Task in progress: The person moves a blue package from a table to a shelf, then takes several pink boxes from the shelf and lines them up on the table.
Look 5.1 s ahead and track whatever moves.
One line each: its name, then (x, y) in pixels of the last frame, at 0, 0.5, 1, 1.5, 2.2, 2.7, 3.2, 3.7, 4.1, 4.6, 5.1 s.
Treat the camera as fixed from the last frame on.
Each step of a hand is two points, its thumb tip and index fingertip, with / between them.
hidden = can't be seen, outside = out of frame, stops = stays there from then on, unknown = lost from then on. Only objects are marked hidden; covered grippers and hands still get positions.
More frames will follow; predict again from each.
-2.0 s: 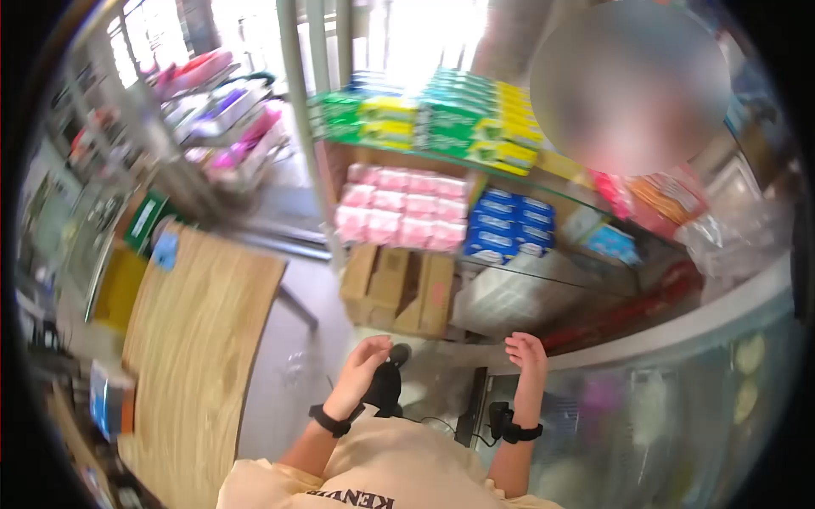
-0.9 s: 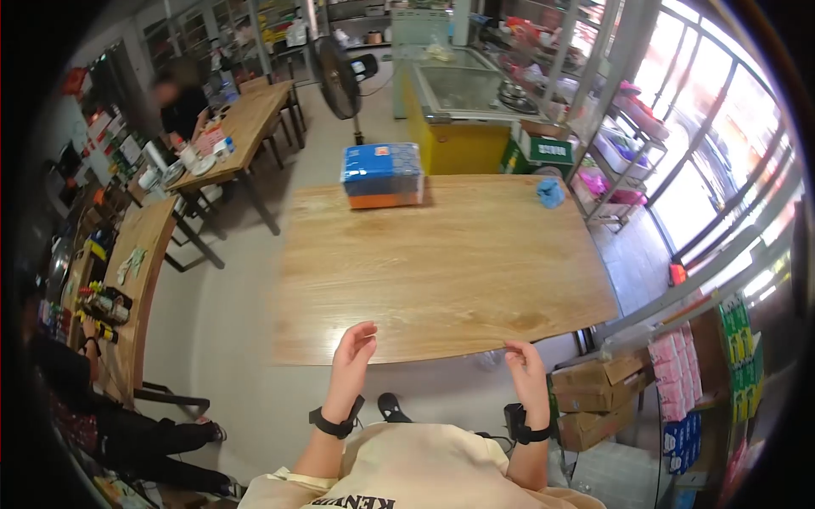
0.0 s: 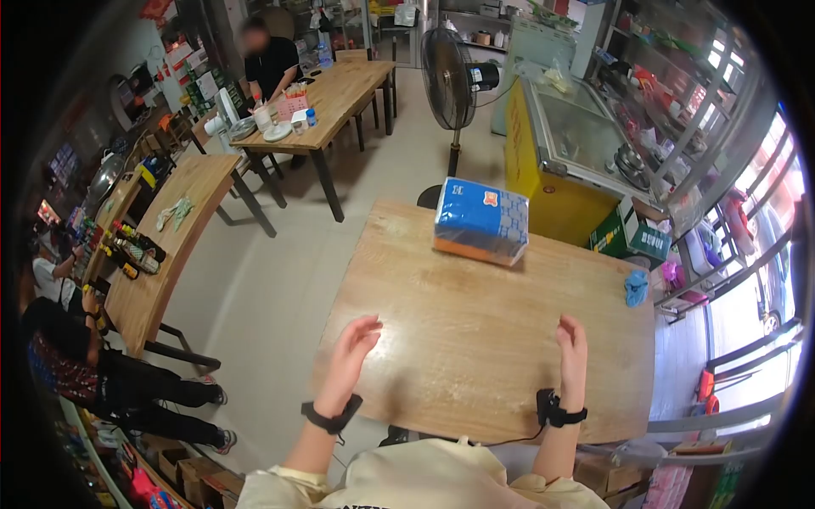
blue plastic-wrapped package with bear: (481, 221) (481, 219) (479, 224) (465, 287) (415, 410) (418, 406) (417, 410) stops
left hand: (375, 337)/(378, 319) (455, 193)/(442, 204) (456, 211)/(448, 216) (426, 290)/(423, 282) (361, 426)/(362, 417) (366, 421)/(362, 409) (365, 428)/(358, 409) stops
right hand: (559, 333)/(563, 318) (520, 216)/(535, 222) (514, 223)/(514, 226) (498, 306)/(506, 293) (448, 448)/(453, 437) stops

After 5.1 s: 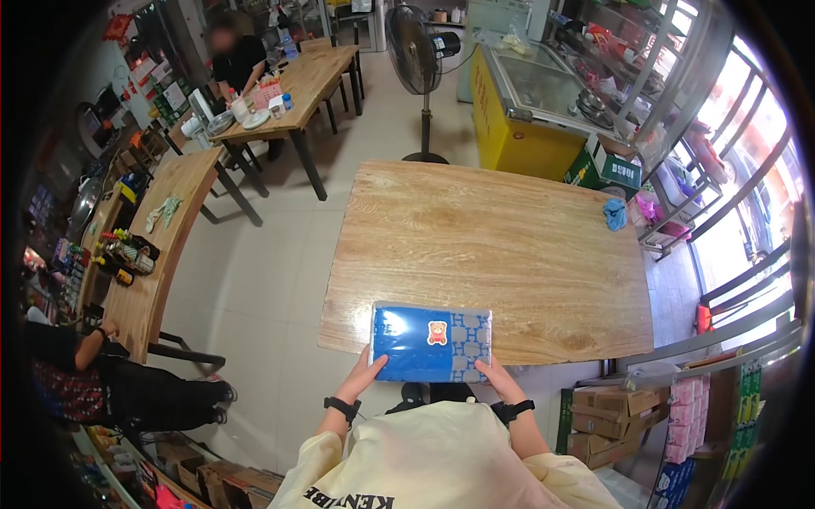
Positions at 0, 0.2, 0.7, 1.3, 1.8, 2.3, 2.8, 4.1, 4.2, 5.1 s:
blue plastic-wrapped package with bear: (432, 342) (431, 343) (430, 342) (430, 343) (431, 343) (433, 349) (521, 385) outside outside hidden
left hand: (386, 357)/(377, 342) (386, 357)/(376, 342) (386, 358)/(374, 341) (386, 358)/(372, 342) (386, 356)/(376, 335) (381, 365)/(373, 344) (452, 396)/(447, 354) outside/(676, 495) outside/(682, 491) unknown
right hand: (475, 361)/(477, 348) (475, 362)/(478, 348) (475, 362)/(476, 345) (474, 362)/(477, 345) (476, 361)/(475, 346) (481, 376)/(485, 353) (560, 442)/(573, 406) unknown

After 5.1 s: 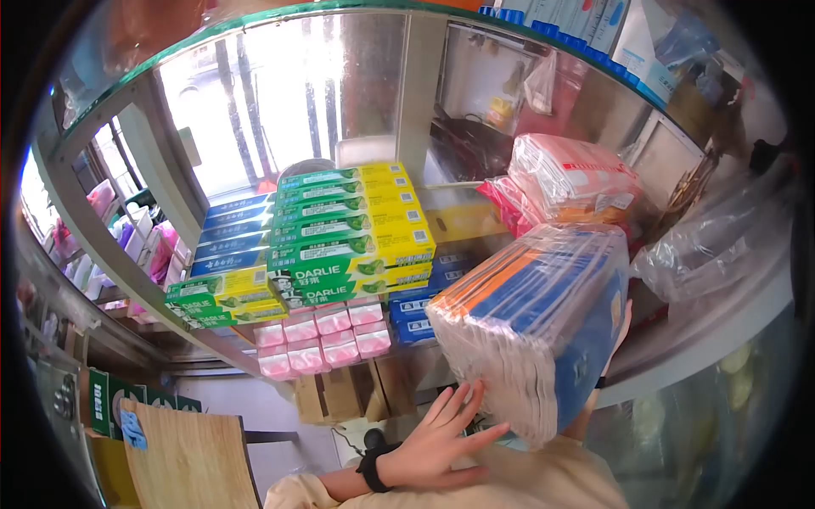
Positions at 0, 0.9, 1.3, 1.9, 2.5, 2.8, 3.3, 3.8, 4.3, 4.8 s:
blue plastic-wrapped package with bear: (535, 324) (518, 234) (516, 231) (552, 225) (518, 217) (516, 206) (491, 177) (482, 181) stops
left hand: (485, 474)/(506, 425) (476, 318)/(437, 263) (480, 328)/(446, 277) (529, 327)/(523, 263) (525, 337)/(507, 266) (505, 312)/(468, 255) (520, 259)/(472, 211) (395, 467)/(341, 455) outside unknown
right hand: (629, 303)/(604, 285) (602, 269)/(607, 251) (601, 245)/(601, 232) (634, 256)/(624, 244) (598, 234)/(593, 221) (561, 257)/(593, 246) (524, 223)/(563, 201) (482, 293)/(504, 261) (422, 419)/(432, 383) outside/(416, 502)

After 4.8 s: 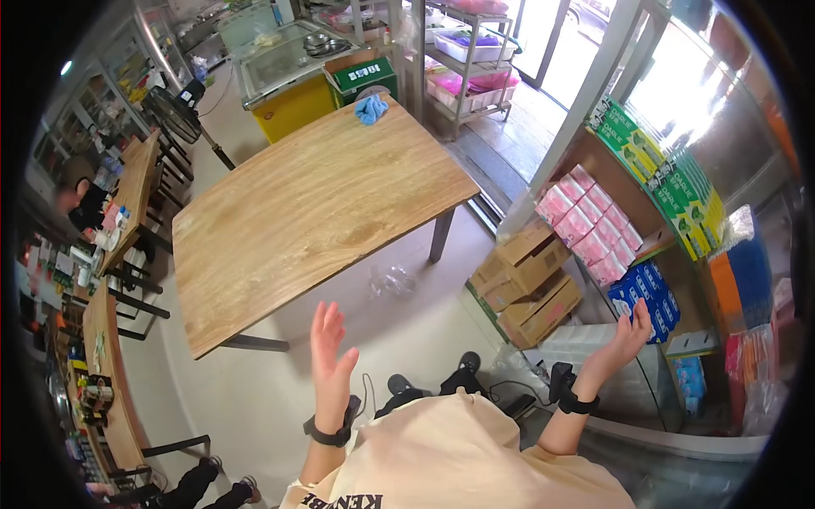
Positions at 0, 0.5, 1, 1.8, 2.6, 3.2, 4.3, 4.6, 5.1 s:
small pink tissue pack: (551, 206) (551, 206) (555, 204) (521, 211) (328, 367) (252, 375) (168, 363) (144, 393) (133, 366)
left hand: (357, 351)/(322, 305) (483, 258)/(477, 223) (558, 199)/(545, 190) (516, 206)/(509, 203) (314, 401)/(316, 396) (235, 399)/(239, 400) (149, 376)/(153, 377) (130, 405)/(133, 405) (118, 378)/(119, 372)
right hand: (626, 317)/(642, 303) (599, 269)/(612, 259) (570, 211)/(561, 215) (543, 206)/(540, 204) (342, 365)/(334, 358) (245, 365)/(245, 362) (154, 356)/(158, 355) (133, 387)/(136, 387) (127, 361)/(129, 357)

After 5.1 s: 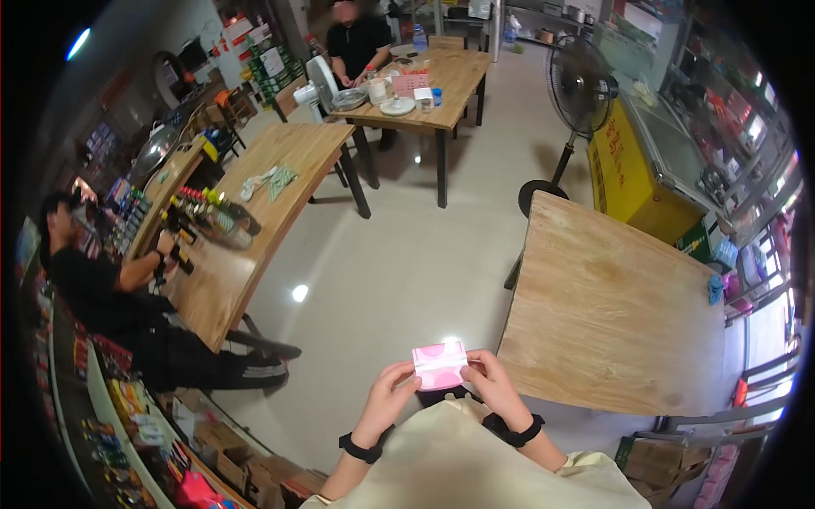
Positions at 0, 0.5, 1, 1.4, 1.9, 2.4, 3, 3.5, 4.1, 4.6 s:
small pink tissue pack: (441, 365) (476, 276) (515, 273) (536, 204) (548, 186) stops
left hand: (418, 381)/(420, 367) (465, 279)/(461, 268) (504, 257)/(508, 259) (519, 183)/(525, 188) (539, 178)/(543, 178) (545, 184)/(545, 188) (525, 157)/(525, 167) (508, 168)/(508, 177) (488, 267)/(487, 277) (417, 380)/(427, 395)
right hand: (462, 371)/(462, 362) (502, 285)/(503, 269) (526, 280)/(535, 269) (539, 198)/(551, 202) (555, 177)/(560, 181) (557, 183)/(562, 186) (556, 200)/(561, 207) (504, 233)/(511, 239) (392, 359)/(400, 366) (335, 419)/(346, 422)

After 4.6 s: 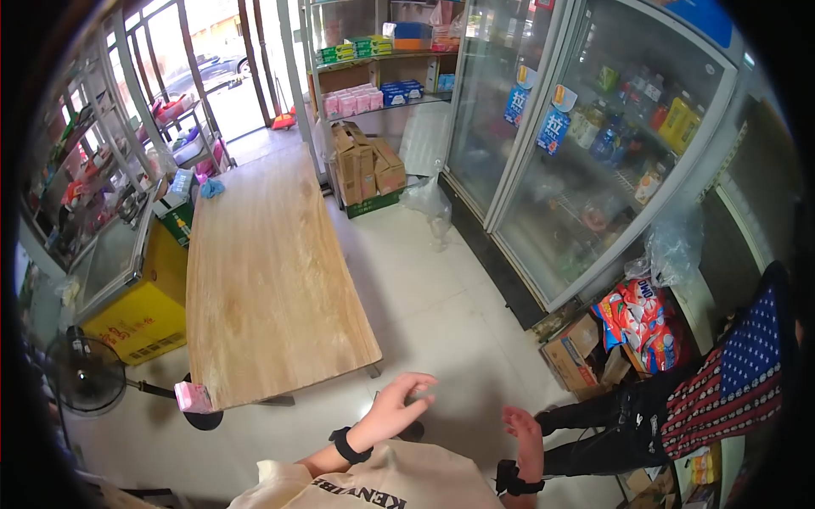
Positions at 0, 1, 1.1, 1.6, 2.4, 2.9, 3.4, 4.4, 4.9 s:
small pink tissue pack: (331, 104) (331, 104) (331, 104) (331, 104) (331, 104) (331, 104) (331, 104) (336, 122) (359, 136)
left hand: (431, 398)/(434, 383) (423, 226)/(410, 215) (416, 212)/(402, 202) (443, 143)/(426, 138) (378, 97)/(370, 96) (348, 92)/(344, 95) (340, 99)/(339, 104) (334, 117)/(336, 121) (367, 124)/(365, 129)
right hand: (515, 416)/(508, 408) (499, 222)/(494, 222) (489, 204)/(484, 204) (492, 141)/(488, 139) (426, 106)/(423, 107) (393, 93)/(390, 95) (365, 90)/(362, 95) (336, 110)/(339, 110) (357, 117)/(356, 119)

